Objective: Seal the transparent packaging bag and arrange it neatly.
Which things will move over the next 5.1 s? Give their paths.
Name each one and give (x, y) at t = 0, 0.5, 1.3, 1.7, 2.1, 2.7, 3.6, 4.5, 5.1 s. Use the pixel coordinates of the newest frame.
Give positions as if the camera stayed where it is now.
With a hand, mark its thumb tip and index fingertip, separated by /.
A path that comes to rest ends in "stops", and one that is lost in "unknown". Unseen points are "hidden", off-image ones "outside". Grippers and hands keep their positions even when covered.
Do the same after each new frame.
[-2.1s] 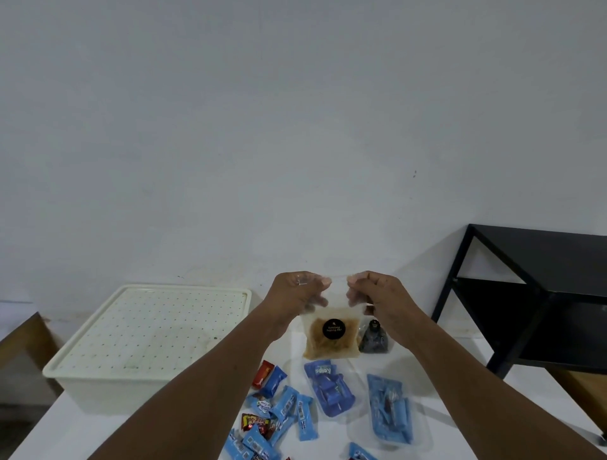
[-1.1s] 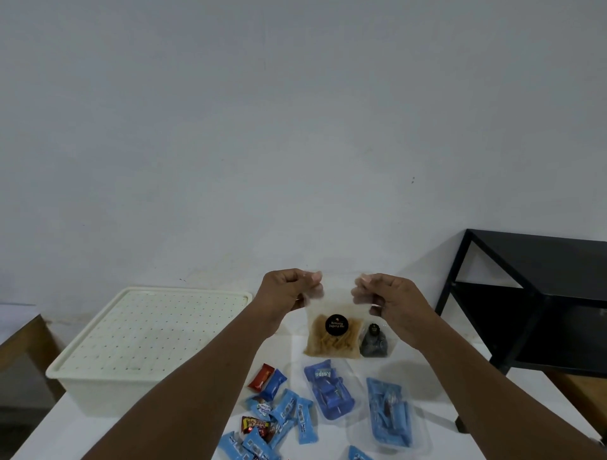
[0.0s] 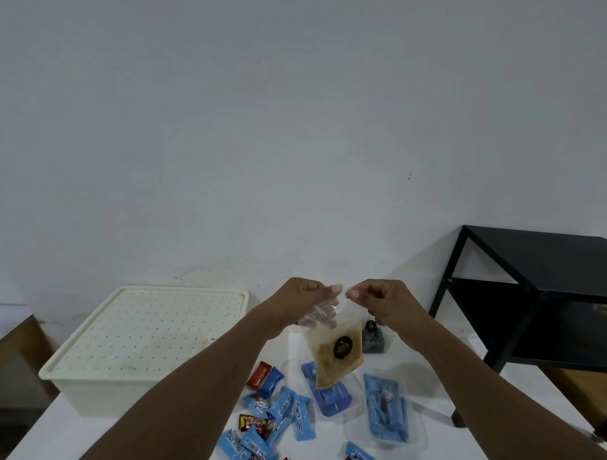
clear bag of orange snack sticks: (337, 347) (334, 345) (350, 322) (328, 316) (322, 302) (322, 311) (322, 337) stops
clear bag of pink snacks: hidden hidden hidden hidden hidden hidden outside outside (358, 340)
left hand: (343, 290)/(338, 306) (338, 299)/(335, 311) (315, 316)/(324, 319) (316, 318)/(319, 312) (315, 310)/(316, 304) (313, 328)/(310, 317) outside (359, 436)/(340, 441) (352, 297)/(347, 304)
right hand: (349, 291)/(346, 295) (345, 296)/(340, 293) (365, 283)/(364, 275) (349, 286)/(354, 288) (339, 305)/(331, 299) (339, 323)/(338, 317) outside (361, 415)/(365, 416) (375, 307)/(378, 315)

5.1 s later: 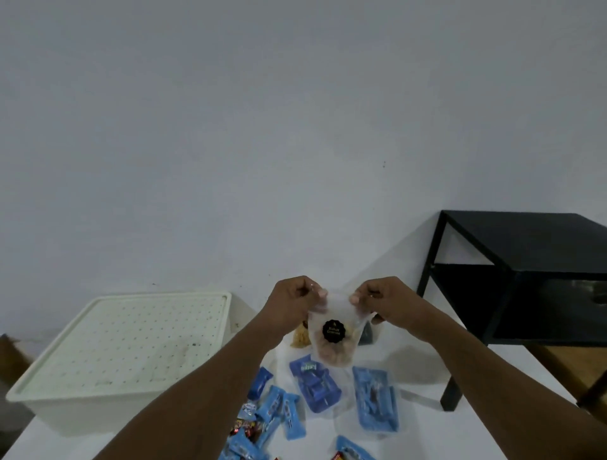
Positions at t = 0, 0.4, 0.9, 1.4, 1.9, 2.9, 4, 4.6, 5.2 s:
clear bag of pink snacks: (334, 333) (328, 325) (327, 323) (332, 315) (336, 318) (345, 321) (367, 318) (350, 338) (351, 338)
left hand: (327, 291)/(322, 297) (325, 282)/(321, 287) (326, 277)/(324, 283) (316, 273)/(314, 280) (325, 276)/(321, 284) (337, 293)/(332, 300) (357, 315)/(358, 308) (345, 329)/(345, 324) (344, 325)/(340, 322)
right hand: (350, 299)/(354, 306) (339, 285)/(344, 294) (346, 280)/(346, 288) (354, 271)/(349, 283) (340, 275)/(341, 281) (348, 268)/(345, 276) (379, 279)/(378, 275) (369, 313)/(364, 309) (373, 314)/(369, 311)

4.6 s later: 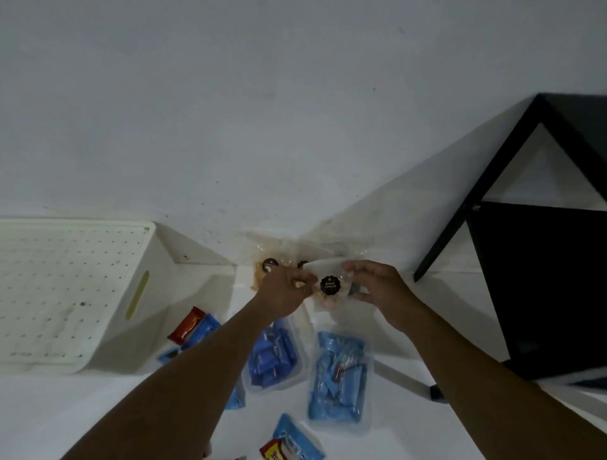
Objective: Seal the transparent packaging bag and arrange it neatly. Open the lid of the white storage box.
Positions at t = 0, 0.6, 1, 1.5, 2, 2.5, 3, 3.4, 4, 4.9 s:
white perforated box lid: (47, 289) (47, 289) (47, 289) (47, 289) (57, 283) (45, 283) outside outside outside outside
left hand: (311, 292)/(313, 283) (297, 300)/(297, 288) (207, 312)/(207, 282) outside outside outside outside outside outside outside
right hand: (349, 275)/(341, 268) (348, 287)/(345, 277) (244, 281)/(245, 275) (50, 313)/(61, 298) (52, 325)/(88, 299) (52, 312)/(80, 291) outside outside outside outside

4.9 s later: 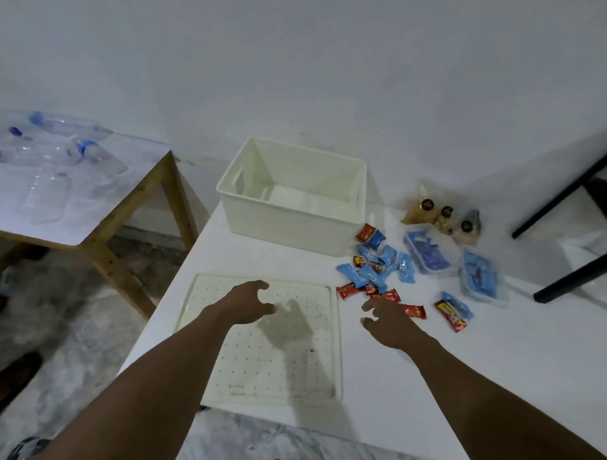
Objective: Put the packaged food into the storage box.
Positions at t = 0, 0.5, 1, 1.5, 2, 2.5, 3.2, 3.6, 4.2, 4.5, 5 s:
clear bag of pink snacks: (466, 229) (466, 229) (466, 229) (466, 229) (462, 228) (460, 192) (311, 172) (304, 188) stops
clear bag of dark snacks: (476, 218) (476, 218) (476, 218) (479, 217) (478, 225) (495, 191) (348, 172) (328, 190) (330, 193) (335, 192) (335, 192)
left hand: (277, 309)/(265, 287) (378, 273)/(368, 253) (435, 240)/(424, 229) (463, 231)/(461, 225) (458, 225)/(458, 220) (460, 186)/(465, 178) (305, 162)/(309, 154) (297, 179)/(301, 173) (307, 180)/(306, 170) (346, 166)/(348, 164) (423, 196)/(424, 191)
right hand: (362, 320)/(363, 309) (446, 289)/(445, 283) (490, 251)/(486, 247) (490, 223)/(487, 218) (488, 220)/(486, 216) (510, 188)/(515, 181) (361, 160)/(362, 157) (340, 181)/(337, 177) (339, 175)/(341, 172) (378, 167)/(375, 165) (468, 208)/(467, 204)

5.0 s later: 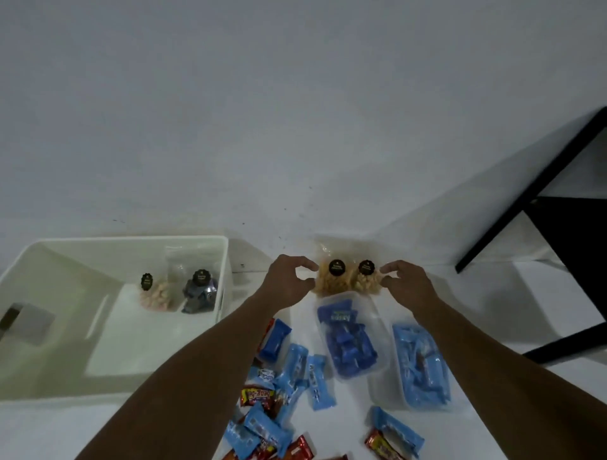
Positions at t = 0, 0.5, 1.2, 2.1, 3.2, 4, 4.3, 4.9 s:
clear bag of orange snack sticks: (334, 272) (336, 274) (263, 249) (140, 314) (152, 322) stops
clear bag of pale yellow nuts: (366, 274) (365, 273) (314, 239) (181, 306) (196, 309) stops
clear tub of dark blue packets: (348, 337) (348, 337) (348, 337) (348, 337) (348, 337) (350, 331) (399, 330) (430, 362)
clear tub of light blue packets: (421, 366) (421, 366) (421, 366) (421, 366) (421, 366) (421, 366) (421, 366) (406, 366)
left hand: (315, 280)/(316, 269) (327, 281)/(335, 268) (250, 250)/(254, 236) (122, 317)/(128, 306) (241, 306)/(243, 307) (347, 351)/(342, 339) (395, 354)/(391, 332) (424, 388)/(422, 354)
right hand: (382, 280)/(380, 273) (370, 272)/(369, 265) (321, 241)/(322, 232) (177, 303)/(179, 300) (315, 328)/(312, 330) (380, 349)/(379, 339) (431, 349)/(431, 335) (456, 384)/(455, 367)

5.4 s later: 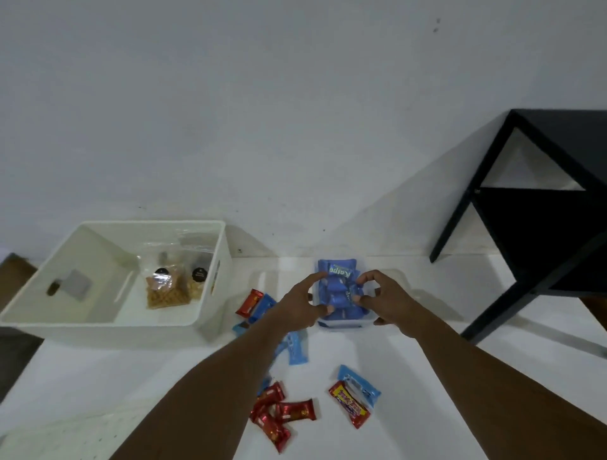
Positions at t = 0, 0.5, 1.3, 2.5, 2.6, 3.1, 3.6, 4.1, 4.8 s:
clear tub of dark blue packets: (340, 289) (155, 220) (87, 267) (100, 283) stops
clear tub of light blue packets: (341, 322) (164, 256) (96, 297) hidden hidden (119, 303) stops
bunch of red snack bars: (278, 414) (278, 414) (278, 414) (278, 414) (278, 414) (278, 414) (277, 408) (293, 386) (299, 382)
bunch of light blue snack bars: (224, 371) (224, 371) (224, 371) (224, 371) (224, 371) (224, 371) (239, 373) (250, 380) (253, 377)
left hand: (330, 309)/(329, 277) (128, 241)/(132, 205) (57, 289)/(70, 259) (117, 286)/(128, 264) (138, 286)/(150, 271) (231, 378)/(235, 346) (248, 384)/(247, 356) (259, 397)/(248, 374) (252, 398)/(251, 374)
right hand: (352, 295)/(357, 286) (150, 222)/(167, 211) (82, 273)/(91, 262) (158, 273)/(150, 268) (183, 274)/(177, 270) (272, 384)/(297, 345) (257, 412)/(269, 373) (291, 386)/(293, 368) (293, 393)/(299, 378)

